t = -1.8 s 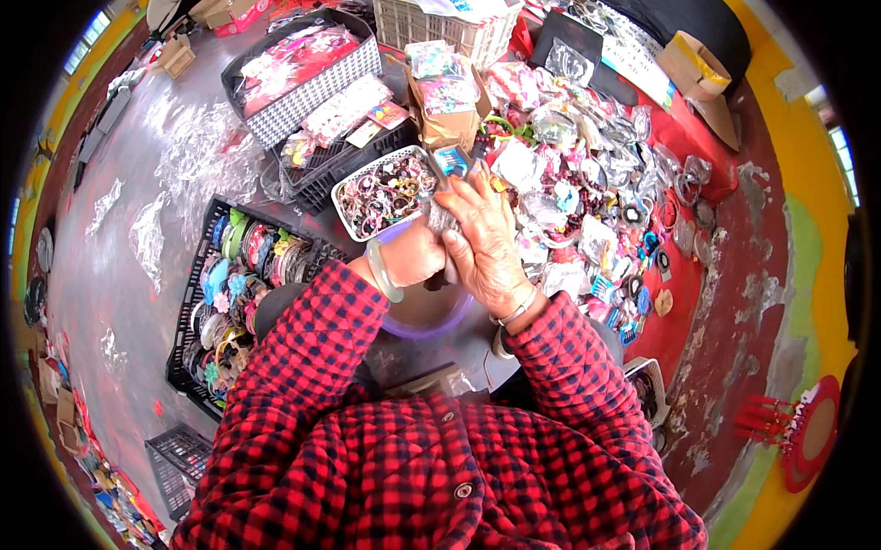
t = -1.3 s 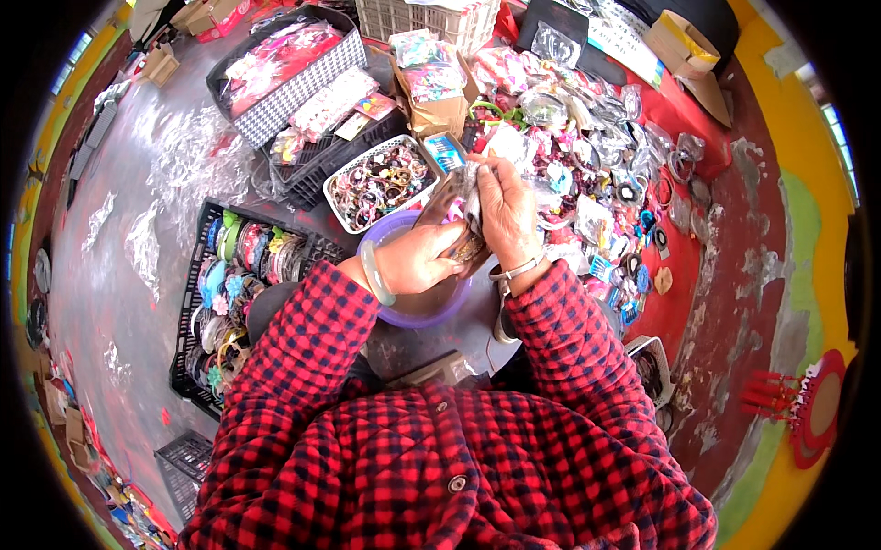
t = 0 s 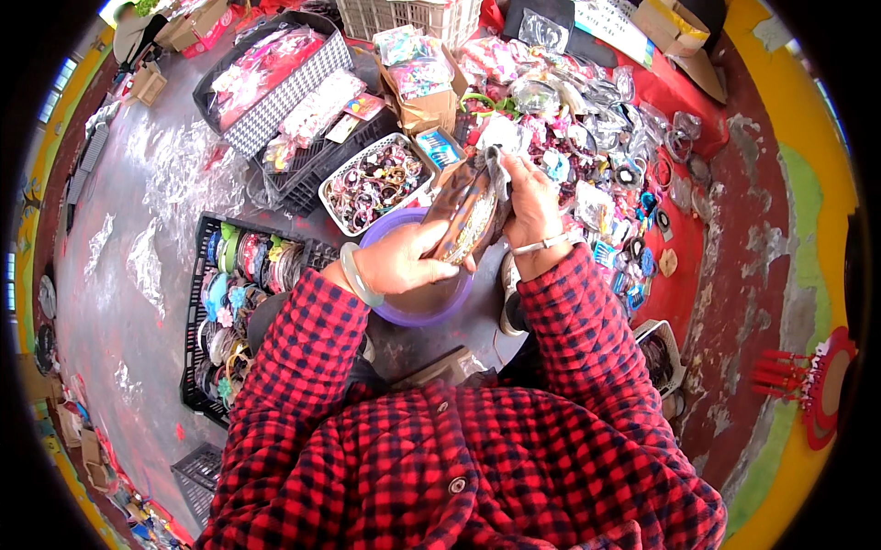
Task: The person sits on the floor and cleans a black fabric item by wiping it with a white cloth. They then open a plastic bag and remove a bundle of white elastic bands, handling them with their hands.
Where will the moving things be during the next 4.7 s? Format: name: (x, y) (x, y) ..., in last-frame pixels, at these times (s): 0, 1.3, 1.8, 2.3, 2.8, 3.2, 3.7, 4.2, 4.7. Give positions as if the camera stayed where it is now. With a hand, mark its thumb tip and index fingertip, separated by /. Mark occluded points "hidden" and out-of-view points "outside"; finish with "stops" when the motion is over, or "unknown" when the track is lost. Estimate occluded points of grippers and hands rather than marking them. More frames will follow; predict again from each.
brown headbands with black fabric bow: (465, 213) (402, 207) (416, 226) (419, 209) (376, 186) (420, 220) (434, 230) (427, 215) (445, 237)
grey-white wiping cloth: (497, 172) (492, 157) (405, 224) (471, 182) (428, 252) (466, 237) (459, 228) (514, 181) (441, 187)
left hand: (456, 269)/(474, 249) (380, 165)/(411, 167) (405, 191)/(440, 187) (395, 172)/(421, 172) (348, 152)/(374, 149) (407, 170)/(435, 165) (453, 238)/(459, 238) (451, 235)/(455, 221) (455, 264)/(464, 232)
right hand: (503, 151)/(492, 151) (504, 148)/(510, 117) (418, 212)/(406, 195) (477, 156)/(474, 141) (436, 231)/(414, 227) (439, 201)/(433, 201) (453, 208)/(448, 205) (543, 128)/(531, 119) (454, 172)/(448, 160)

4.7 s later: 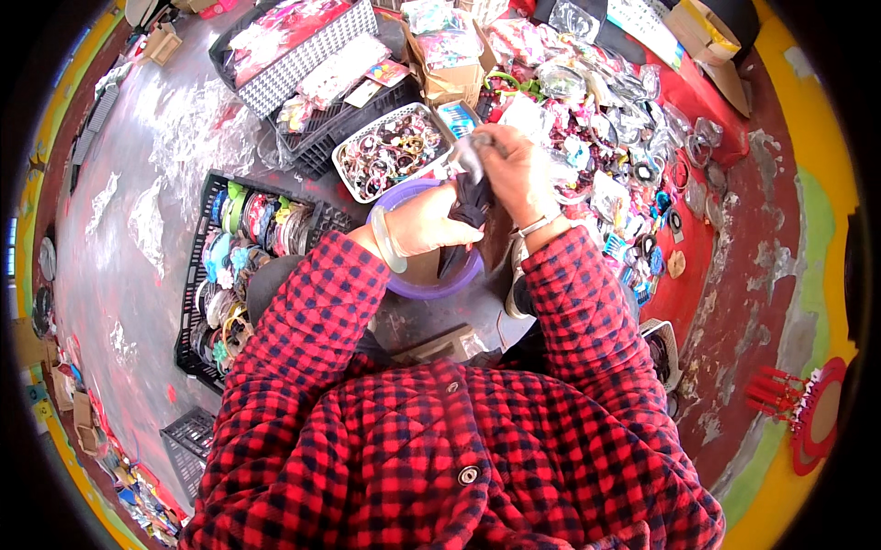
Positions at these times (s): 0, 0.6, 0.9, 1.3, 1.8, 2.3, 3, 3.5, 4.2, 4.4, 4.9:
brown headbands with black fabric bow: (468, 209) (457, 191) (448, 166) (440, 163) (449, 149) (464, 181) (456, 170) (459, 195) (460, 184) (430, 158) (406, 134)
grey-white wiping cloth: (468, 158) (463, 160) (508, 132) (451, 163) (498, 213) (501, 196) (529, 168) (462, 147) (475, 139) (533, 142) (451, 192)
left hand: (476, 237)/(488, 206) (471, 210)/(481, 180) (467, 195)/(475, 156) (464, 186)/(464, 143) (458, 191)/(462, 150) (473, 221)/(488, 184) (445, 149)/(469, 177) (455, 172)/(475, 190) (440, 158)/(471, 179) (401, 124)/(442, 139) (380, 117)/(412, 107)
right hand: (483, 144)/(478, 131) (475, 157)/(465, 139) (520, 125)/(528, 103) (466, 166)/(459, 155) (496, 134)/(483, 153) (492, 148)/(494, 139) (556, 116)/(543, 119) (475, 142)/(473, 127) (494, 128)/(490, 125) (551, 128)/(543, 118) (447, 166)/(453, 149)

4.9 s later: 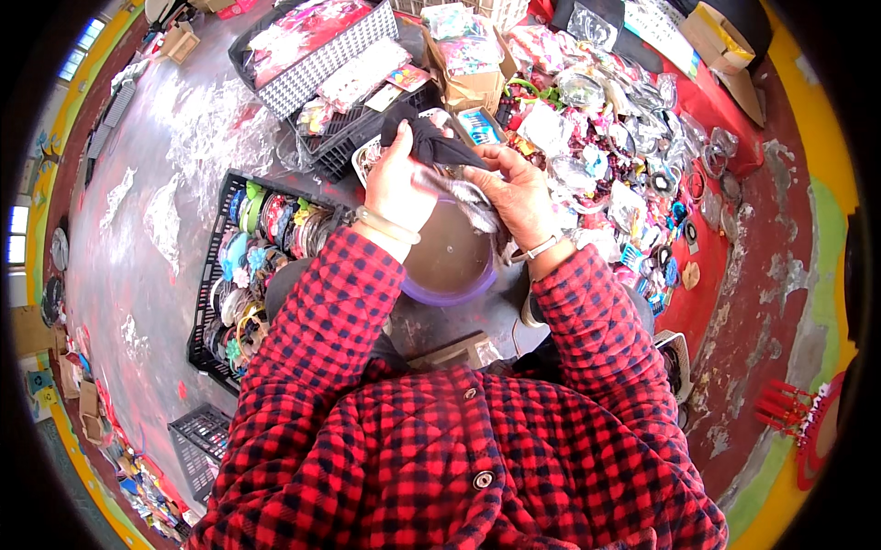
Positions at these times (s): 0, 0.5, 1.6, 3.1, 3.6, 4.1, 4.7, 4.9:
grey-white wiping cloth: (471, 201) (480, 184) (477, 217) (437, 155) (502, 162) (441, 141) (506, 157) (452, 134)
left hand: (401, 124)/(434, 114) (429, 137)/(443, 120) (448, 142)/(448, 120) (427, 151)/(443, 144) (412, 130)/(424, 119) (429, 146)/(447, 136) (398, 119)/(436, 112) (428, 143)/(453, 136)
right hand: (468, 175)/(474, 157) (493, 157)/(495, 151) (486, 173)/(473, 171) (460, 178)/(461, 167) (504, 142)/(510, 135) (456, 176)/(456, 167) (518, 129)/(516, 123) (451, 172)/(455, 150)

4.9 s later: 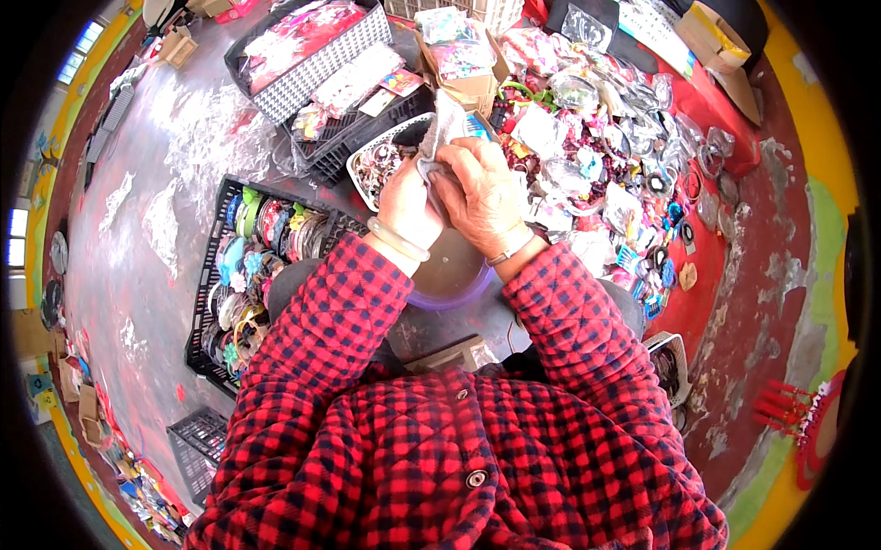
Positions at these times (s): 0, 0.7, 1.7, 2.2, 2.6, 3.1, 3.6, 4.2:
brown headbands with black fabric bow: (413, 135) (396, 128) (414, 142) (410, 151) (404, 158) (413, 129) (441, 129) (446, 137)
grey-white wiping cloth: (440, 137) (498, 163) (455, 176) (446, 134) (441, 157) (439, 170) (511, 127) (470, 170)
left hand: (419, 147)/(444, 139) (372, 119)/(406, 106) (377, 127)/(416, 115) (384, 124)/(403, 124) (384, 127)/(400, 129) (411, 128)/(413, 115) (433, 148)/(429, 118) (445, 156)/(442, 128)
right hand: (440, 175)/(443, 154) (526, 127)/(523, 121) (465, 161)/(467, 149) (443, 171)/(442, 144) (437, 191)/(447, 171) (468, 188)/(458, 175) (510, 136)/(524, 124) (481, 173)/(482, 175)

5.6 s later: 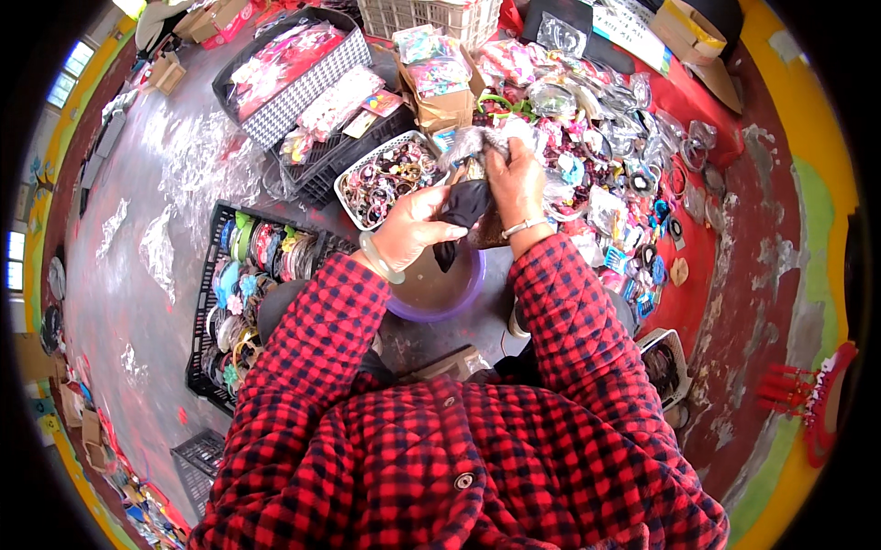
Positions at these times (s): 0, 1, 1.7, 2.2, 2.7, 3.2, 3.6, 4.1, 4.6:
brown headbands with black fabric bow: (464, 202) (457, 193) (417, 198) (371, 155) (393, 162) (423, 161) (438, 208) (447, 212) (446, 190)
grey-white wiping cloth: (478, 146) (491, 134) (405, 161) (434, 184) (428, 178) (460, 180) (471, 208) (481, 202) (526, 149)
left hand: (458, 230)/(472, 200) (454, 207)/(465, 181) (392, 162)/(411, 153) (331, 144)/(353, 136) (383, 152)/(400, 146) (394, 154)/(415, 171) (433, 174)/(440, 188) (457, 191)/(452, 207) (454, 204)/(467, 190)
right hand: (489, 151)/(501, 151) (507, 147)/(508, 144) (424, 204)/(412, 176) (453, 197)/(445, 186) (437, 179)/(434, 155) (452, 174)/(453, 155) (455, 168)/(449, 165) (477, 146)/(470, 155) (551, 129)/(535, 116)

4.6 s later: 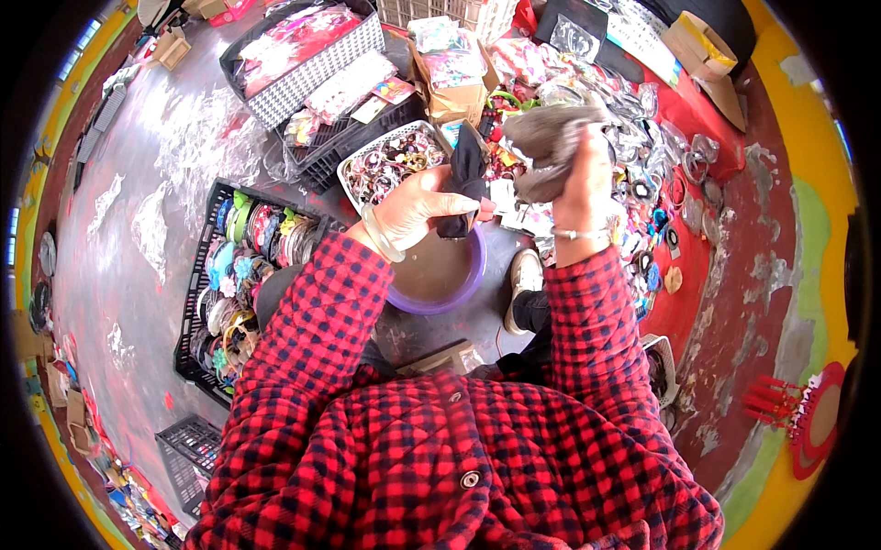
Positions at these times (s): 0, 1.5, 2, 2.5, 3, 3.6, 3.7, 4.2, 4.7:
brown headbands with black fabric bow: (464, 181) (444, 167) (463, 170) (465, 158) (475, 175) (471, 180) (456, 174) (470, 195) (477, 185)
grey-white wiping cloth: (546, 147) (505, 197) (495, 212) (501, 203) (512, 205) (533, 185) (545, 161) (484, 160) (526, 161)
left hand: (473, 196)/(484, 183) (434, 151)/(458, 152) (449, 161)/(466, 158) (447, 157)/(465, 156) (486, 210)/(483, 191) (474, 203)/(481, 196) (467, 196)/(474, 187) (479, 227)/(485, 208) (477, 215)/(483, 194)
right hand: (575, 130)/(558, 116) (503, 153)/(499, 150) (485, 158)/(484, 162) (505, 149)/(501, 150) (491, 161)/(489, 162) (548, 129)/(539, 134) (574, 122)/(562, 120) (485, 150)/(485, 148) (530, 128)/(532, 122)

